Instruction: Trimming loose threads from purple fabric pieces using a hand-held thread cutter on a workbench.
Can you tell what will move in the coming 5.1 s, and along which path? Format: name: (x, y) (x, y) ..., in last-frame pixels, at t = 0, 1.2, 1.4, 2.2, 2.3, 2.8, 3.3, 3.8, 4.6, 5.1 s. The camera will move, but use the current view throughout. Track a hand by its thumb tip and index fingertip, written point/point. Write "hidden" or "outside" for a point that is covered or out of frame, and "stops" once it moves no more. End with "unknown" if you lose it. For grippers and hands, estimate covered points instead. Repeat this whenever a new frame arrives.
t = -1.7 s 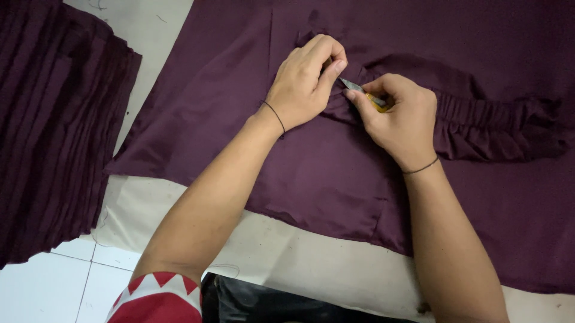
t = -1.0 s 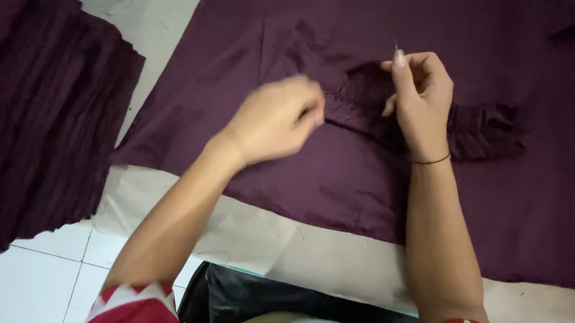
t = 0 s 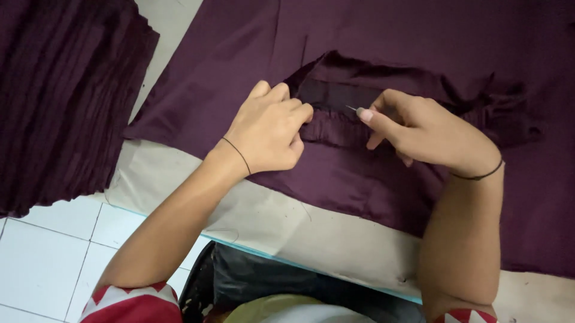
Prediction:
yellow thread snips: (361, 112) (348, 116) (346, 116) (364, 128) (359, 132) (354, 132) (352, 133) (364, 131) (354, 127) (336, 147)
purple satin garment with elastic waistband: (395, 103) (388, 110) (382, 106) (386, 112) stops
left hand: (291, 134)/(293, 129) (299, 114)/(302, 119) (297, 113)/(301, 120) (310, 115)/(315, 121) (308, 115)/(313, 120) (307, 119)/(311, 124) (308, 119)/(312, 125) (238, 212)/(231, 221) (305, 129)/(306, 130) (303, 129)/(309, 126)
right hand: (359, 116)/(369, 129) (338, 126)/(345, 121) (341, 127)/(345, 121) (358, 137)/(368, 134) (349, 140)/(361, 135) (340, 137)/(357, 132) (340, 137)/(356, 134) (353, 134)/(363, 123) (344, 130)/(352, 122) (325, 147)/(332, 139)

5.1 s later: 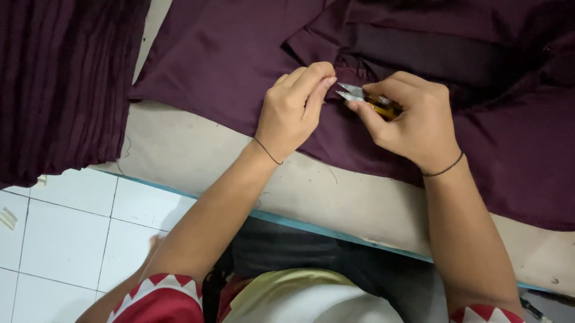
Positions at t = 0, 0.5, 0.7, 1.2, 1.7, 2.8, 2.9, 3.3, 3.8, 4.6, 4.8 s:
yellow thread snips: (367, 99) (365, 101) (372, 93) (387, 74) (381, 72) (373, 80) (380, 78) (381, 67) (372, 87) outside (533, 96)
left hand: (331, 78)/(338, 74) (329, 78)/(333, 80) (276, 117)/(282, 119) (348, 76)/(345, 47) (339, 56)/(335, 64) (314, 78)/(310, 81) (280, 132)/(271, 146) (338, 92)/(338, 82) (327, 83)/(330, 82) (333, 130)/(303, 150) (423, 112)/(425, 106)
right hand: (355, 100)/(363, 90) (349, 101)/(362, 101) (359, 100)/(369, 94) (384, 73)/(390, 75) (377, 82)/(385, 80) (361, 85)/(371, 81) (368, 81)/(377, 81) (372, 74)/(382, 66) (356, 91)/(372, 76) (535, 23)/(539, 34) (511, 103)/(525, 93)

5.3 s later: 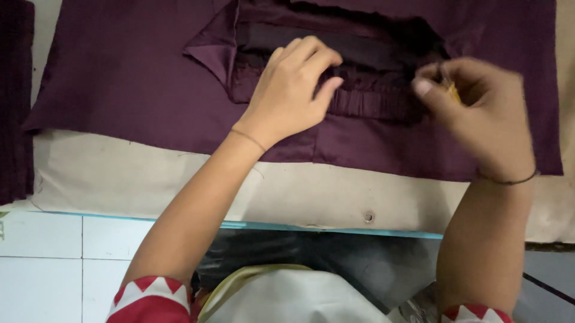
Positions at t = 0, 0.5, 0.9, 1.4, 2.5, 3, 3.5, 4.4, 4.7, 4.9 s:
yellow thread snips: (448, 85) (393, 81) (382, 77) (375, 82) (362, 86) (351, 80) (367, 80) (362, 78) (415, 70) (421, 72)
long purple thread scrap: hidden hidden hidden hidden hidden hidden hidden (344, 56) (302, 192) (302, 192)
left hand: (336, 81)/(337, 66) (336, 65)/(329, 70) (334, 54)/(330, 62) (337, 57)/(335, 63) (340, 57)/(342, 59) (337, 57)/(338, 62) (337, 53)/(339, 58) (330, 44)/(331, 50) (338, 145)/(285, 155) (351, 101)/(348, 84)
right hand: (418, 83)/(421, 83) (379, 64)/(381, 58) (373, 73)/(381, 67) (362, 86)/(373, 77) (348, 88)/(361, 82) (349, 84)/(359, 84) (364, 81)/(368, 80) (360, 77)/(366, 81) (421, 54)/(405, 55) (434, 54)/(418, 53)

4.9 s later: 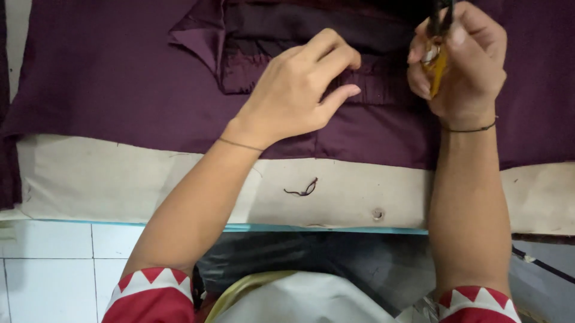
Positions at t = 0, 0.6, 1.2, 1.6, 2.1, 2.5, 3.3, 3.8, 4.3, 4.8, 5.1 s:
yellow thread snips: (437, 50) (373, 65) (359, 69) (365, 67) (372, 64) (391, 52) (390, 64) (391, 62) (390, 64) (417, 53) outside
left hand: (357, 88)/(352, 68) (332, 53)/(332, 58) (339, 54)/(338, 60) (337, 56)/(337, 59) (338, 47)/(337, 51) (342, 41)/(333, 57) (343, 53)/(343, 55) (347, 61)/(346, 60) (348, 47)/(346, 54) (339, 43)/(338, 52) (348, 78)/(342, 89)
right hand: (453, 28)/(432, 29) (369, 69)/(381, 68) (357, 78)/(364, 70) (365, 71)/(371, 69) (369, 73)/(379, 70) (389, 53)/(396, 51) (384, 71)/(393, 67) (387, 70)/(397, 68) (384, 73)/(395, 69) (415, 55)/(413, 54) outside

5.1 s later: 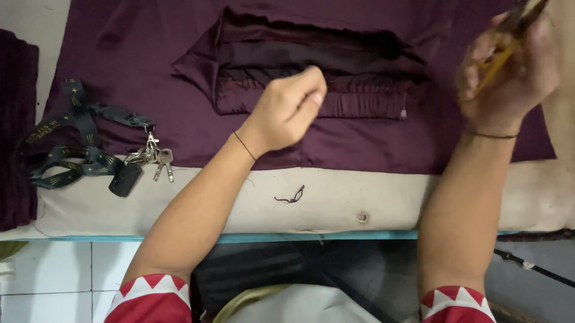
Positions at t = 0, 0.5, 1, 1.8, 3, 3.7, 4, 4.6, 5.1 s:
yellow thread snips: (505, 43) (502, 61) (518, 65) (450, 87) (446, 86) (451, 91) (453, 91) (441, 91) (427, 105)
purple satin garment with elastic waistband: (310, 66) (310, 66) (310, 66) (310, 66) (314, 76) (318, 75) stops
left hand: (318, 94)/(315, 104) (360, 146)/(320, 153) (391, 113)/(390, 112) (394, 101)/(395, 104) (393, 116)/(403, 109) (394, 118)/(397, 115) (388, 117)/(392, 116) (394, 100)/(395, 101) (406, 89)/(407, 92)
right hand: (539, 26)/(493, 20) (516, 17)/(496, 32) (531, 19)/(528, 40) (419, 100)/(418, 96) (417, 100)/(415, 97) (432, 112)/(418, 93) (423, 106)/(420, 97) (420, 95)/(412, 92) (409, 111)/(422, 100)

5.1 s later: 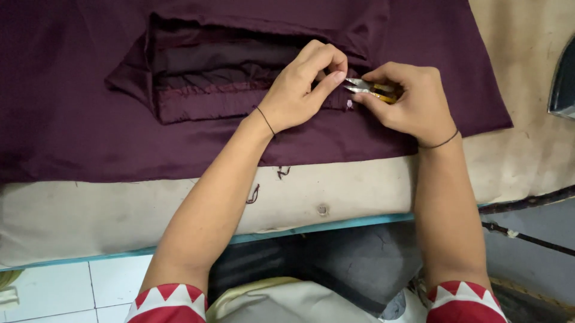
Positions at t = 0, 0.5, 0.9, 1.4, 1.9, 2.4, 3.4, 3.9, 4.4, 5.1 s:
yellow thread snips: (370, 88) (369, 88) (394, 67) (382, 77) (380, 95) (378, 104) (404, 78) (388, 62) (368, 65) (364, 75)
left hand: (340, 74)/(342, 77) (339, 75)/(340, 80) (354, 203)/(332, 204) (350, 104)/(347, 97) (341, 91)/(337, 97) (338, 97)/(339, 102) (356, 195)/(322, 197) (333, 69)/(338, 61) (335, 59)/(331, 63) (342, 58)/(340, 64)
right hand: (354, 96)/(366, 83) (353, 94)/(365, 84) (386, 71)/(394, 61) (377, 86)/(376, 73) (369, 109)/(372, 94) (364, 117)/(369, 104) (393, 83)/(392, 66) (372, 57)/(377, 53) (362, 73)/(365, 63) (351, 83)/(359, 73)

